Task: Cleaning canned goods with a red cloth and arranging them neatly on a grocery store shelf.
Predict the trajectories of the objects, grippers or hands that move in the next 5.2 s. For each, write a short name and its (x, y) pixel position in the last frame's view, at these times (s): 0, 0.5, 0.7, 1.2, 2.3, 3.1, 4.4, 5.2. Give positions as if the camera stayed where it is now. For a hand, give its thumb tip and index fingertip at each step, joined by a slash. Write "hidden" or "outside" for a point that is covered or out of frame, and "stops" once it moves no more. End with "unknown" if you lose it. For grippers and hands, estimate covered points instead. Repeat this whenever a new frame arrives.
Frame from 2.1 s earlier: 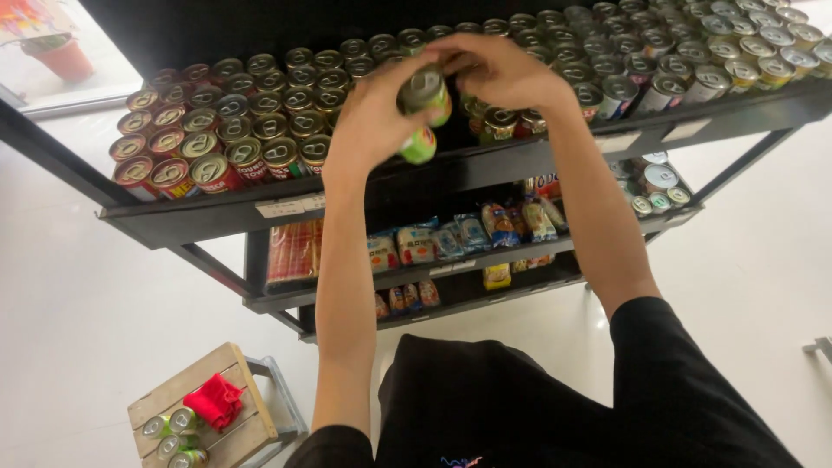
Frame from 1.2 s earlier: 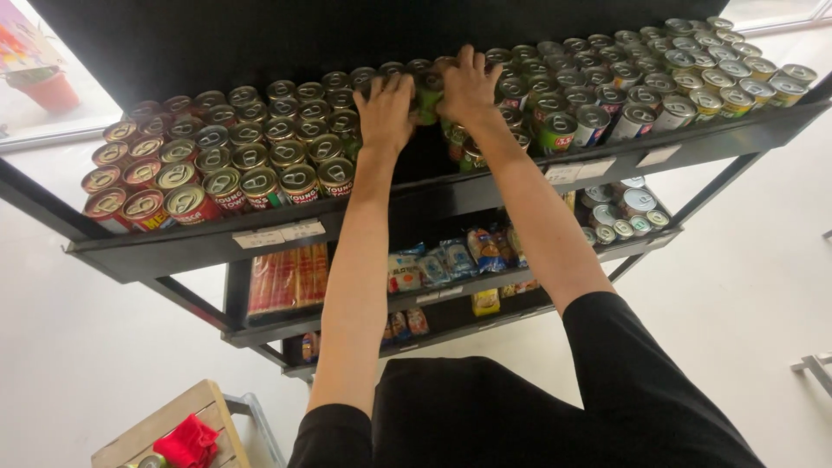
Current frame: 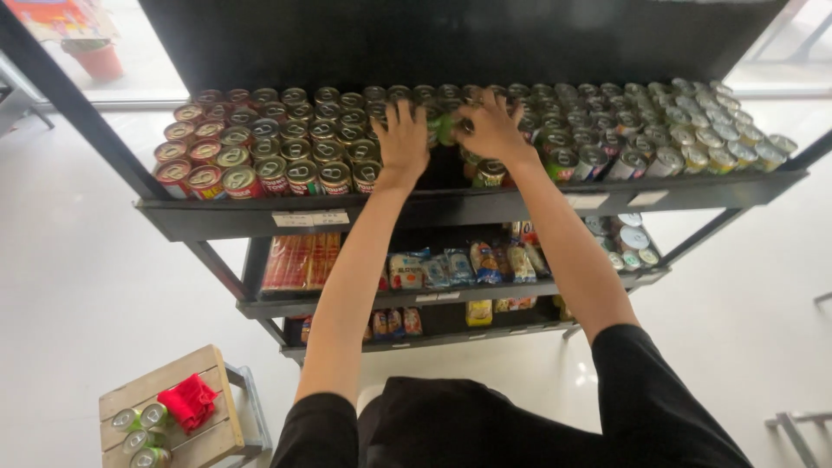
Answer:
green-label can: (150, 459) (150, 459) (150, 459) (150, 459) outside (323, 327) (414, 163) (419, 183)
green-label can: (156, 417) (156, 417) (156, 417) (156, 417) outside (401, 314) (444, 175) (445, 179)
left hand: (415, 144)/(416, 110) (295, 286)/(267, 267) (182, 425)/(135, 421) outside outside (279, 342)/(286, 311) (425, 173)/(413, 141) (399, 188)/(405, 154)
right hand: (453, 132)/(457, 118) (293, 286)/(280, 255) (193, 417)/(168, 390) outside outside (398, 330)/(389, 300) (453, 180)/(446, 149) (457, 181)/(455, 155)

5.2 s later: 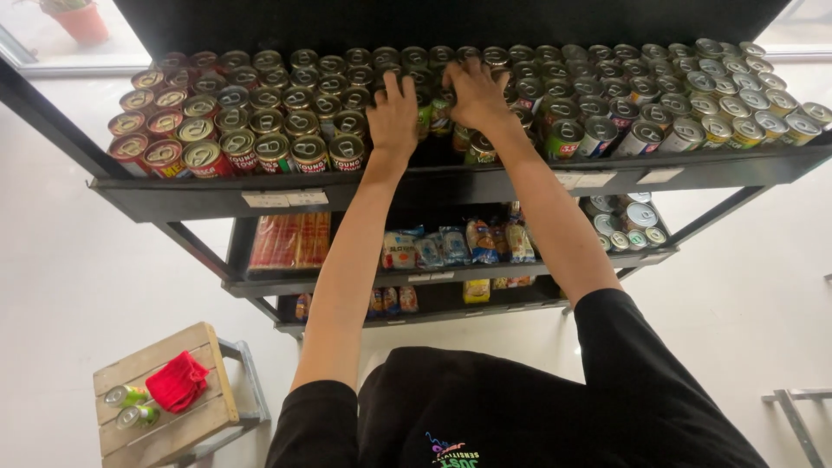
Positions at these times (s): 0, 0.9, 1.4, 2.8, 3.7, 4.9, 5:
green-label can: (417, 117) hidden hidden hidden (348, 168) stops
green-label can: (442, 112) hidden hidden hidden (371, 165) stops
green-label can: (135, 416) (135, 416) (135, 416) (94, 457) (289, 235) (354, 205) (353, 204)
green-label can: (123, 396) (123, 396) (123, 396) (161, 379) (360, 230) (376, 206) (378, 206)
left hand: (397, 121)/(402, 85) (175, 465)/outside outside (104, 463)/(63, 459) (289, 259)/(260, 214) (357, 229)/(341, 202) (357, 229)/(341, 203)
right hand: (453, 113)/(451, 85) (203, 403)/(179, 390) outside (135, 407)/(121, 379) (340, 256)/(339, 210) (383, 217)/(354, 197) (381, 217)/(356, 198)

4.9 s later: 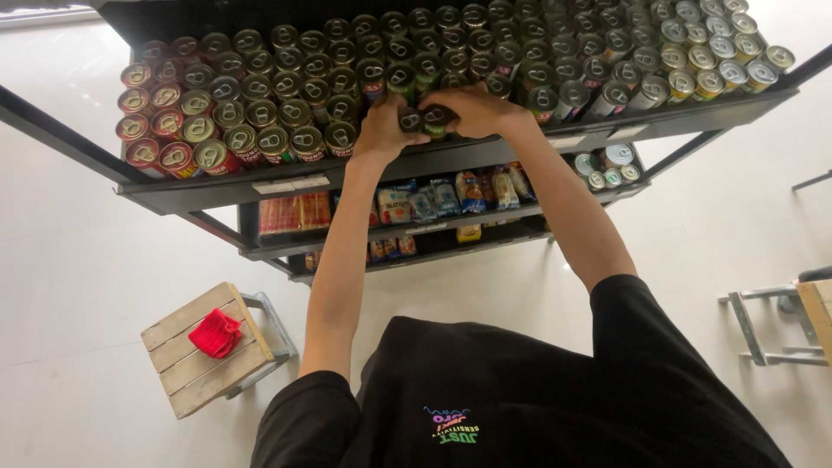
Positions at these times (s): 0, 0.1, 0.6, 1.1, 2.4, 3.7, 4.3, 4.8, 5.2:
green-label can: (411, 124) (409, 123) (406, 142) stops
green-label can: (435, 121) (437, 121) (443, 139) stops
left hand: (424, 143)/(406, 116) (424, 143)/(404, 118) (400, 99)/(399, 86) (395, 82)/(402, 79) (336, 103)/(334, 98) (339, 164)/(339, 155) (326, 166)/(327, 158) (312, 183)/(315, 174) (317, 185)/(320, 176)
right hand: (454, 126)/(423, 107) (453, 126)/(425, 108) (458, 122)/(433, 106) (445, 74)/(436, 59) (403, 77)/(406, 48) (436, 76)/(432, 68) (457, 97)/(445, 96) (426, 72)/(420, 55) (416, 55)/(415, 54)

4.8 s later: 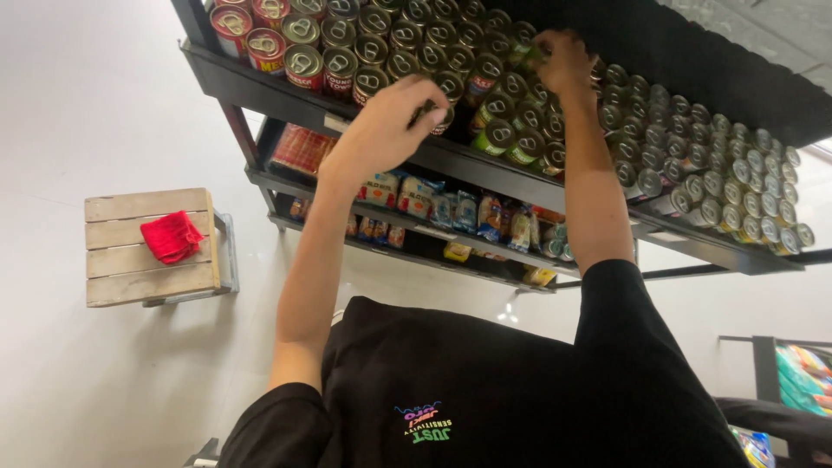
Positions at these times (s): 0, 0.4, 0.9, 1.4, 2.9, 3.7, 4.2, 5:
left hand: (437, 115)/(442, 108) (448, 119)/(454, 112) (471, 118)/(477, 110) (461, 122)/(466, 113) (574, 141)/(568, 116) (562, 104)/(561, 74) (568, 120)/(566, 104) (523, 142)/(514, 108)
right hand: (532, 65)/(535, 45) (529, 44)/(530, 43) (527, 61)/(524, 59) (556, 53)/(546, 56) (601, 149)/(604, 146) (584, 124)/(595, 114) (596, 123)/(609, 98) (571, 110)/(561, 111)

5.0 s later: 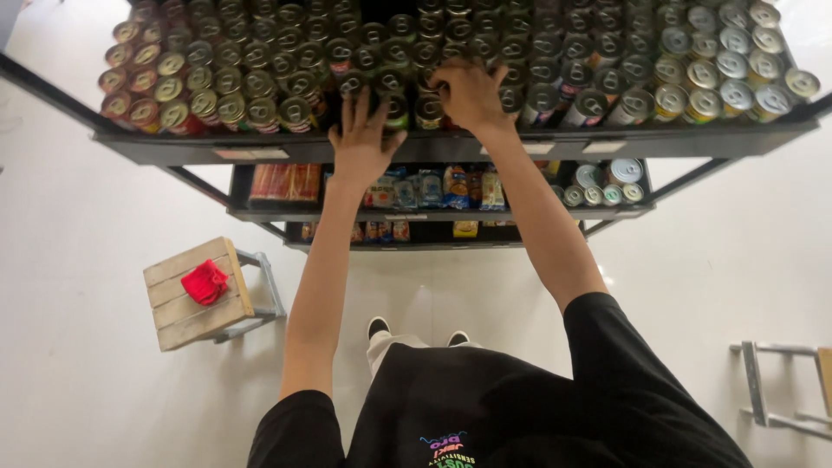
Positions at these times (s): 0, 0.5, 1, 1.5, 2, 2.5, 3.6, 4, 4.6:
green-label can: hidden hidden (368, 119) (366, 113) (368, 117) (373, 124) (386, 138) stops
green-label can: (394, 113) (394, 113) (389, 122) (376, 113) (368, 114) (347, 127) stops
dark red-label can: (339, 57) (339, 57) (339, 57) (339, 57) (339, 57) (349, 70) (344, 79) (355, 84) (338, 80)
left hand: (404, 131)/(388, 102) (396, 134)/(385, 117) (386, 127)/(353, 82) (378, 123)/(343, 74) (365, 132)/(349, 101) (362, 150)/(348, 103) (264, 202)/(264, 180) (299, 166)/(291, 141) (311, 165)/(290, 128)
right hand: (445, 85)/(436, 88) (431, 101)/(427, 108) (397, 134)/(398, 86) (386, 129)/(395, 89) (385, 122)/(391, 88) (326, 76)/(323, 54) (332, 94)/(323, 65) (355, 94)/(337, 64) (339, 97)/(324, 60)

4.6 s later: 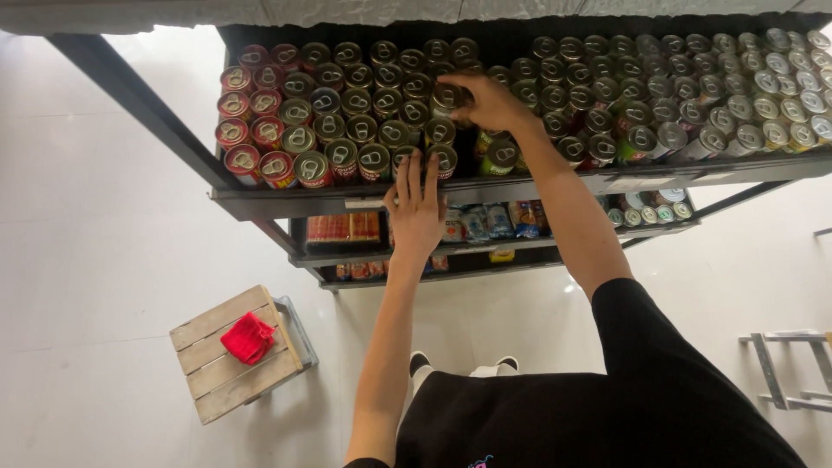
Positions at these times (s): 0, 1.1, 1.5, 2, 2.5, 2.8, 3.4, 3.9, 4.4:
green-label can: (499, 156) (499, 156) (502, 156) (506, 156) (510, 156) (537, 140) (537, 140) (537, 140) (529, 142)
dark red-label can: (446, 100) (446, 80) (446, 80) (446, 80) (446, 80) hidden hidden hidden hidden
green and white can: hidden (482, 107) (478, 140) (487, 137) (495, 146) stops
left hand: (437, 194)/(433, 156) (452, 193)/(438, 159) (465, 177)/(444, 137) (460, 173)/(443, 147) (460, 167)/(458, 142) (496, 150)/(476, 114) (477, 151)/(459, 120) (478, 165)/(460, 138) (488, 140)/(478, 120)
right hand: (456, 119)/(440, 80) (488, 108)/(494, 74) (478, 154)/(487, 111) (494, 147)/(498, 105) (518, 165)/(526, 137) (537, 181)/(537, 161) (564, 245)/(564, 229) (530, 185)/(530, 167) (528, 154)/(533, 132)

